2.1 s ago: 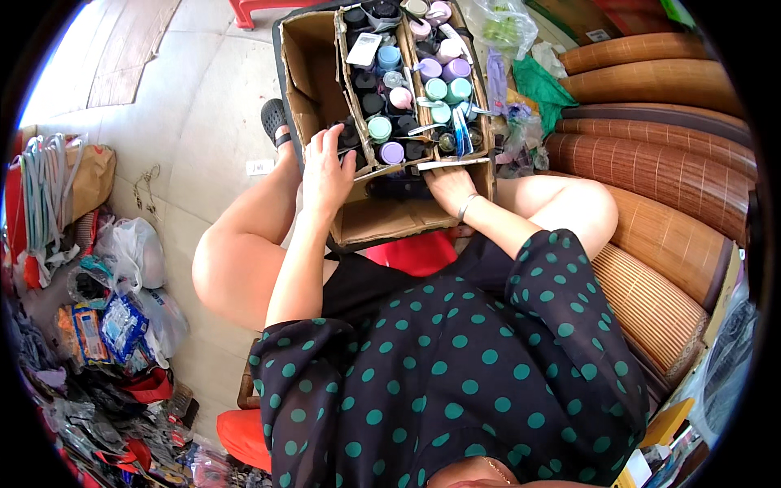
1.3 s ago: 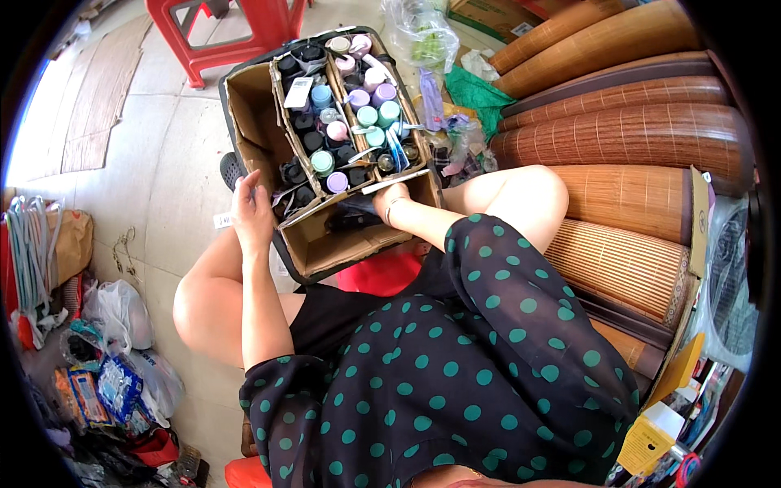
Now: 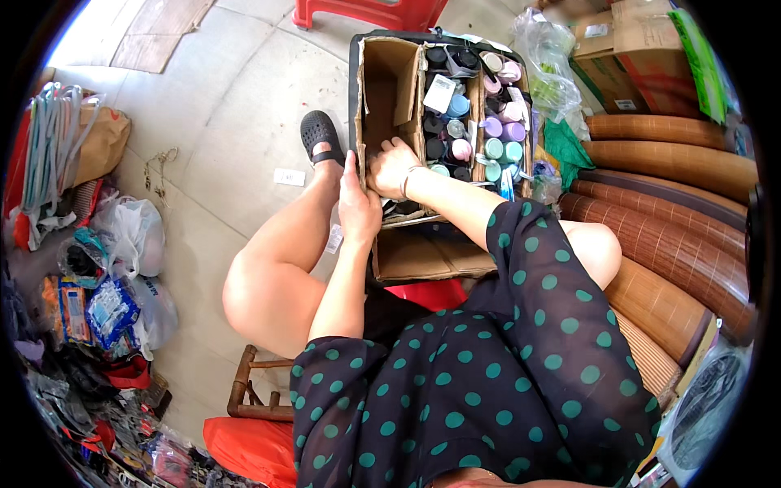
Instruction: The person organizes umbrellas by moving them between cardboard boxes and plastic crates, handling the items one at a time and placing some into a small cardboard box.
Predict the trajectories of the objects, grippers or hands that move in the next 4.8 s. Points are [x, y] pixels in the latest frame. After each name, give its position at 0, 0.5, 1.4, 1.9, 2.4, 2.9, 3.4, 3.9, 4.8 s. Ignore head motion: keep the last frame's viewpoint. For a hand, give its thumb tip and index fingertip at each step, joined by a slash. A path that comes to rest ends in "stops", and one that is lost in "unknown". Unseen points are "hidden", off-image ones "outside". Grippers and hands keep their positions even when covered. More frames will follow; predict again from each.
navy folded umbrella with white label: hidden hidden hidden [463, 256] [515, 260] [395, 143] [398, 139] stops
left hand: [366, 186]/[349, 152] [360, 183]/[348, 150] [399, 148]/[394, 145] [391, 159]/[386, 156] [393, 154]/[386, 150] [315, 175]/[317, 146] [305, 160]/[306, 129] [314, 161]/[315, 137] [365, 241]/[353, 240]
right hand: [376, 179]/[382, 174] [371, 177]/[378, 173] [449, 241]/[445, 222] [476, 277]/[470, 248] [557, 294]/[544, 263] [416, 152]/[414, 142] [377, 153]/[381, 153] [426, 203]/[421, 196] [509, 239]/[515, 242]

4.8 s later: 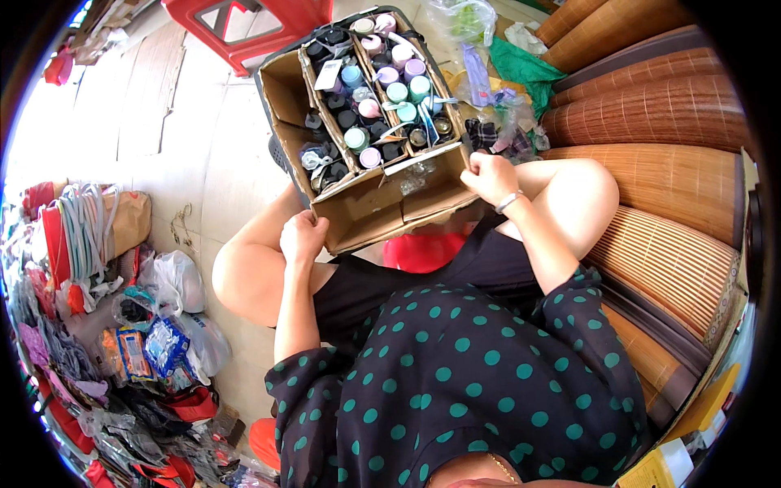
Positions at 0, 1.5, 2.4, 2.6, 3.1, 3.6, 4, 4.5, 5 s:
open cardboard milk box with white printed sides: [393, 200] [380, 235] [392, 235] [392, 238] [401, 238] [400, 225] [397, 217] [390, 213] [395, 220]
left hand: [321, 221]/[315, 224] [289, 280]/[270, 244] [286, 218]/[311, 209] [287, 221]/[315, 217] [301, 212]/[325, 214] [311, 233]/[320, 212] [313, 228]/[325, 212] [318, 224]/[320, 202] [300, 208]/[316, 200]
right hand: [464, 172]/[474, 174] [505, 222]/[537, 220] [453, 154]/[442, 169] [432, 143]/[433, 157] [375, 178]/[383, 185] [390, 182]/[388, 181] [377, 175]/[383, 181] [402, 115]/[398, 136] [485, 212]/[470, 155]

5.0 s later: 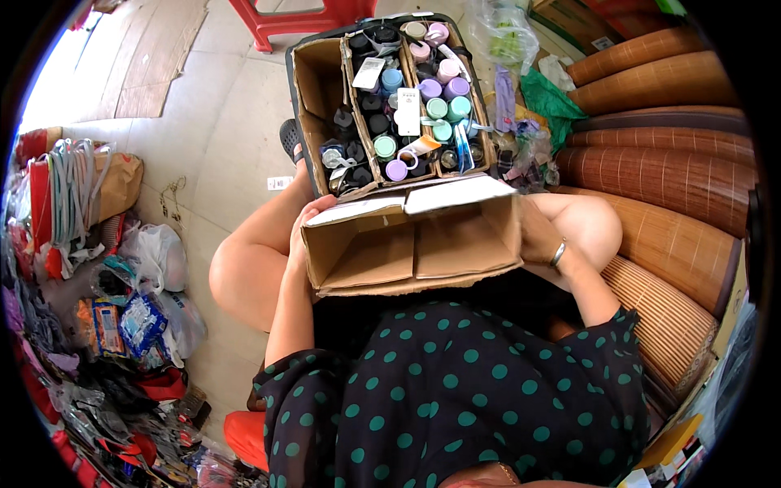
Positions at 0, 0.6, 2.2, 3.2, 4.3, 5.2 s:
open cardboard milk box with white printed sides: [412, 235] [406, 243] [157, 163] [162, 185] [405, 202] [403, 218]
left hand: [315, 205]/[332, 198] [307, 205]/[321, 204] [100, 235]/[106, 212] [120, 231]/[96, 208] [317, 266]/[311, 241] [359, 223]/[335, 188]
right hand: [500, 243]/[499, 186] [489, 244]/[493, 177] [246, 155]/[211, 180] [260, 157]/[223, 187] [498, 240]/[495, 175] [446, 212]/[443, 176]

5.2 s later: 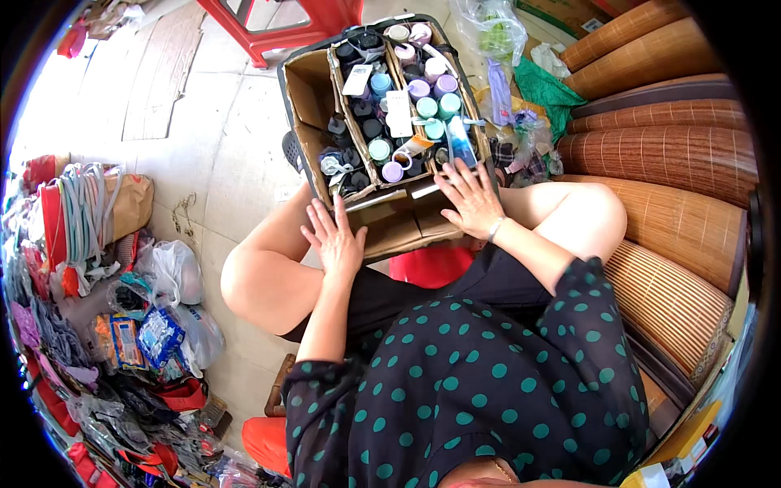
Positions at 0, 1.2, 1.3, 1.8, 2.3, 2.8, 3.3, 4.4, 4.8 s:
left hand: [362, 229]/[335, 196] [327, 227]/[289, 199] [317, 229]/[279, 198] [267, 246]/[269, 233] [290, 285]/[289, 270] [315, 371]/[313, 348] [269, 422]/[296, 406] [251, 483]/[263, 474] outside
right hand: [445, 211]/[438, 175] [469, 184]/[467, 162] [483, 186]/[481, 163] [547, 179]/[543, 170] [536, 182]/[532, 170] [480, 142]/[491, 125] [167, 175]/[189, 155] [160, 406]/[158, 400] [186, 461]/[186, 457]

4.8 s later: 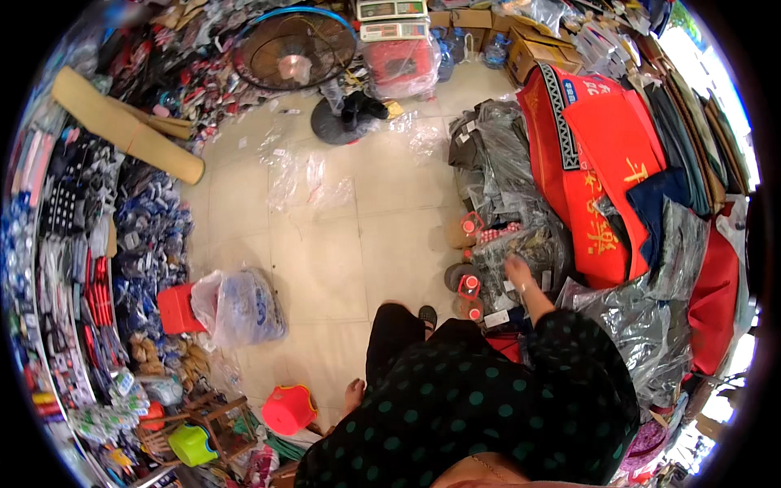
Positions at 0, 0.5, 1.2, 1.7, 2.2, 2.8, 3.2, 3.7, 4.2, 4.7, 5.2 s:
red plastic bag package: hidden hidden hidden hidden [634, 145] [634, 145] [634, 145] [634, 145] [634, 145] [634, 153] [600, 165]
left hand: [360, 377]/[357, 376] [318, 265]/[320, 271] [336, 232]/[335, 240] [356, 140]/[352, 146] [394, 66]/[389, 69] [456, 26]/[456, 26] [527, 40]/[528, 42] [573, 58]/[574, 60] [605, 107]/[606, 110] [622, 128]/[625, 130] [614, 127]/[613, 129]
right hand: [502, 264]/[502, 267] [472, 198]/[474, 204] [462, 170]/[466, 173] [476, 135]/[478, 141] [499, 96]/[499, 104] [514, 74]/[513, 81] [565, 79]/[565, 85] [591, 101]/[591, 106] [629, 152]/[627, 166] [630, 158]/[632, 170] [602, 175]/[607, 184]

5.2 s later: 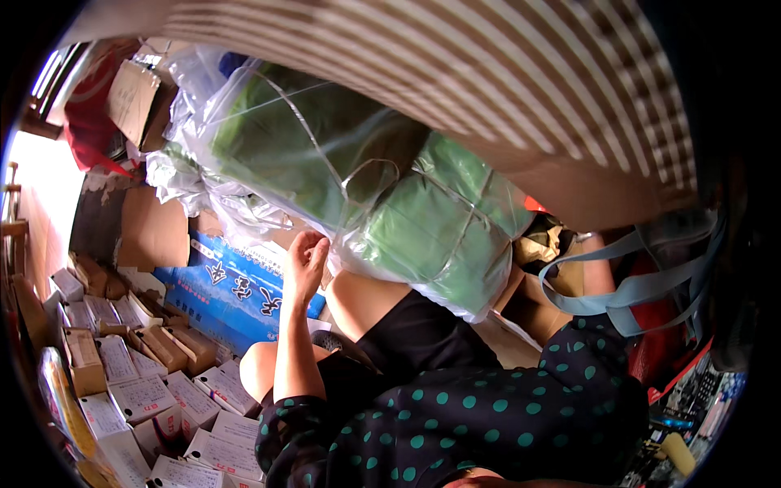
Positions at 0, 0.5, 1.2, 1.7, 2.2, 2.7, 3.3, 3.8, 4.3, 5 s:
red plastic bag package: [535, 203] [545, 149] [546, 141] [546, 141] [546, 141] [546, 141] [546, 141] [546, 141] hidden hidden
small light green bundle in clear plastic: [445, 226] [445, 226] [461, 232] [508, 236] [444, 234] [416, 245] stops
closed brown carton with printed characters: [140, 104] [140, 104] [140, 104] [140, 104] [140, 104] [140, 104] [140, 104] [140, 104] [140, 104] [170, 108]
left hand: [324, 240]/[321, 236] [356, 238]/[340, 219] [423, 269]/[384, 236] [523, 358]/[530, 305] [356, 271]/[348, 244] [212, 209]/[200, 192] [269, 333]/[257, 320] [263, 458]/[256, 445] [120, 267]/[125, 261] [132, 158]/[158, 154]
right hand: [556, 187]/[567, 168] [559, 175]/[563, 146] [443, 166]/[431, 153] [506, 187]/[514, 197] [400, 159]/[413, 162] [311, 157]/[295, 142] [274, 162]/[249, 132] [392, 242]/[385, 229] [205, 84]/[223, 67] [269, 45]/[280, 69]

